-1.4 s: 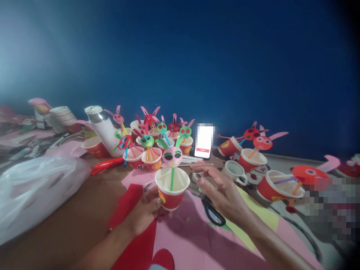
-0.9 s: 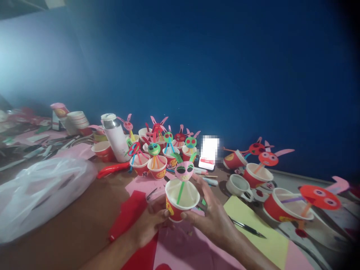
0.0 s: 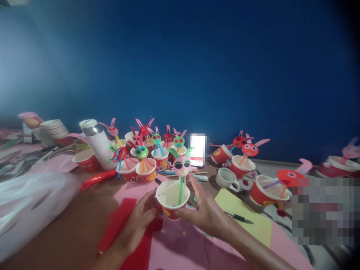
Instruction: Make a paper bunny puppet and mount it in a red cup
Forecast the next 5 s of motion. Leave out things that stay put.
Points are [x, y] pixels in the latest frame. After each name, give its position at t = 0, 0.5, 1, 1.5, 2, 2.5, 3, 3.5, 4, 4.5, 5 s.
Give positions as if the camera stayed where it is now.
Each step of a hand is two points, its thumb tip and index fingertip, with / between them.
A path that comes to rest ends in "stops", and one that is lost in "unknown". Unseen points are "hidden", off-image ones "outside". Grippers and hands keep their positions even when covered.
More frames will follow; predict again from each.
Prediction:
red paper cup: [173, 200] [165, 206] [162, 206] [163, 204] [165, 203] [164, 202] [162, 205] [161, 207] [161, 211] [163, 216] [169, 215]
pink paper bunny puppet with green ears and straw: [182, 169] [178, 175] [176, 177] [168, 178] [167, 171] [165, 171] [161, 177] [160, 179] [159, 183] [162, 185] [163, 190]
left hand: [159, 207]/[160, 188] [148, 201]/[153, 196] [155, 205]/[153, 206] [153, 204]/[150, 207] [150, 204]/[152, 203] [140, 198]/[146, 192] [161, 193]/[163, 182] [164, 190]/[167, 188] [164, 195]/[168, 194] [165, 194]/[167, 192] [169, 199]/[170, 196]
right hand: [174, 212]/[184, 173] [172, 220]/[177, 183] [172, 219]/[175, 184] [175, 212]/[174, 180] [175, 214]/[174, 181] [176, 217]/[175, 181] [175, 226]/[174, 186] [174, 230]/[172, 185] [174, 230]/[171, 187] [175, 210]/[171, 199] [177, 207]/[175, 207]

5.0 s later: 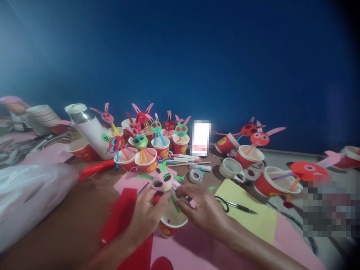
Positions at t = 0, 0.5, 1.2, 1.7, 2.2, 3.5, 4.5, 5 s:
pink paper bunny puppet with green ears and straw: [164, 184] [162, 185] [161, 187] [158, 184] [159, 181] [156, 184] [167, 182] [169, 179]
left hand: [170, 194]/[172, 189] [173, 195]/[174, 199] [171, 195]/[172, 200] [171, 195]/[172, 197] [171, 191]/[171, 192] [169, 191]/[171, 191] [172, 196]/[177, 196] [171, 196]/[175, 192]
right hand: [179, 201]/[177, 201] [179, 199]/[177, 204] [180, 199]/[176, 203] [180, 196]/[175, 199] [179, 196]/[176, 196] [185, 185]/[177, 188] [177, 196]/[179, 203] [177, 193]/[176, 198]

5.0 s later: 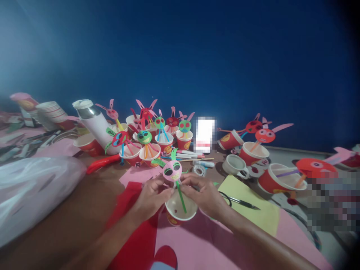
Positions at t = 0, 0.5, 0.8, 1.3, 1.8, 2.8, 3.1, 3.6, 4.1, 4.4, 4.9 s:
red paper cup: [181, 208] [181, 208] [184, 210] [185, 211] [185, 215] [185, 219] [184, 215] [183, 216] [185, 212] [185, 213] [178, 211]
pink paper bunny puppet with green ears and straw: [173, 173] [177, 178] [178, 180] [177, 177] [177, 180] [177, 183] [179, 178] [178, 181] [181, 175] [181, 176] [182, 178]
left hand: [175, 189]/[178, 185] [179, 194]/[182, 184] [179, 196]/[181, 191] [178, 189]/[180, 188] [179, 192]/[182, 190] [178, 196]/[179, 198] [176, 191]/[176, 192] [178, 198]/[177, 194] [176, 194]/[177, 192] [178, 198]/[181, 189] [181, 193]/[184, 192]
right hand: [181, 186]/[180, 192] [180, 188]/[183, 192] [180, 189]/[183, 195] [182, 188]/[181, 188] [179, 191]/[181, 192] [179, 194]/[183, 197] [180, 191]/[186, 194] [180, 193]/[184, 194] [181, 188]/[179, 189] [183, 188]/[181, 189] [183, 186]/[182, 190]

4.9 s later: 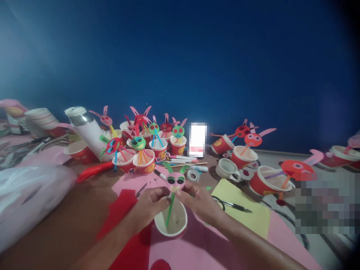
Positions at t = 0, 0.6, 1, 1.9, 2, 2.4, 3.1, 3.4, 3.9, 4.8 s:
red paper cup: [171, 218] [166, 202] [169, 196] [174, 192] [173, 193] [167, 206] [166, 209] [166, 211] [166, 210] [169, 208]
pink paper bunny puppet with green ears and straw: [175, 184] [167, 172] [173, 165] [170, 164] [172, 164] [160, 176] [150, 176] [148, 185] [144, 187] [149, 194]
left hand: [174, 199]/[177, 198] [166, 186]/[168, 188] [153, 178]/[161, 176] [161, 188]/[165, 179] [157, 188]/[163, 176] [163, 190]/[163, 184] [165, 186]/[165, 189] [165, 190]/[165, 191] [160, 190]/[163, 191] [163, 197]/[166, 198]
right hand: [176, 192]/[175, 196] [169, 220]/[166, 184] [171, 206]/[169, 182] [180, 197]/[172, 176] [178, 198]/[171, 178] [172, 214]/[165, 194] [170, 216]/[165, 194] [169, 218]/[165, 195] [168, 218]/[165, 195] [170, 222]/[166, 194]

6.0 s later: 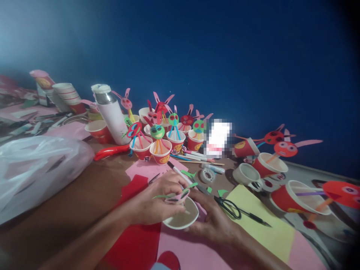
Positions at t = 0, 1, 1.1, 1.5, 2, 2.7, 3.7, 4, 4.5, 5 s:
red paper cup: [182, 214] [188, 205] [189, 202] [185, 200] [184, 201] [184, 200] [182, 202] [183, 202] [182, 205] [181, 201]
pink paper bunny puppet with green ears and straw: [178, 197] [175, 184] [173, 182] [177, 182] [178, 183] [179, 179] [180, 178] [182, 178] [184, 180] [185, 177]
left hand: [183, 207]/[185, 208] [185, 195]/[185, 193] [185, 193]/[183, 190] [187, 193]/[184, 190] [189, 194]/[188, 192] [188, 192]/[189, 192] [186, 192]/[186, 192] [186, 190]/[186, 192] [188, 195]/[189, 187] [162, 185]/[171, 183]
right hand: [183, 227]/[178, 201] [189, 218]/[184, 190] [190, 217]/[186, 187] [185, 210]/[183, 189] [201, 205]/[200, 208] [202, 208]/[200, 211] [205, 211]/[210, 215] [201, 209]/[201, 212] [191, 193]/[190, 195] [193, 191]/[192, 194]

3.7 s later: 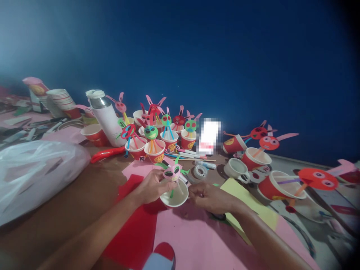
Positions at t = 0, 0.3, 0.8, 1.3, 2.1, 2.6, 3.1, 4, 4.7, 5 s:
red paper cup: [174, 195] [175, 195] [174, 197] [173, 194] [173, 194] [173, 193] [172, 193] [177, 197] [178, 198] [180, 203]
pink paper bunny puppet with green ears and straw: [173, 174] [174, 174] [176, 175] [177, 173] [174, 176] [175, 176] [179, 174] [177, 180] [173, 174] [175, 178]
left hand: [177, 186]/[178, 186] [177, 184]/[178, 186] [179, 188]/[181, 181] [156, 181]/[164, 179] [159, 191]/[163, 190] [163, 203]/[168, 174] [172, 206]/[169, 172] [176, 211]/[179, 182] [175, 213]/[178, 186] [176, 216]/[181, 188]
right hand: [196, 202]/[200, 205] [192, 201]/[192, 203] [182, 187]/[182, 188] [184, 184]/[184, 187] [183, 187]/[182, 188] [183, 187]/[183, 187] [184, 186]/[183, 185] [180, 189]/[180, 193] [182, 187]/[181, 186] [181, 192]/[180, 185]

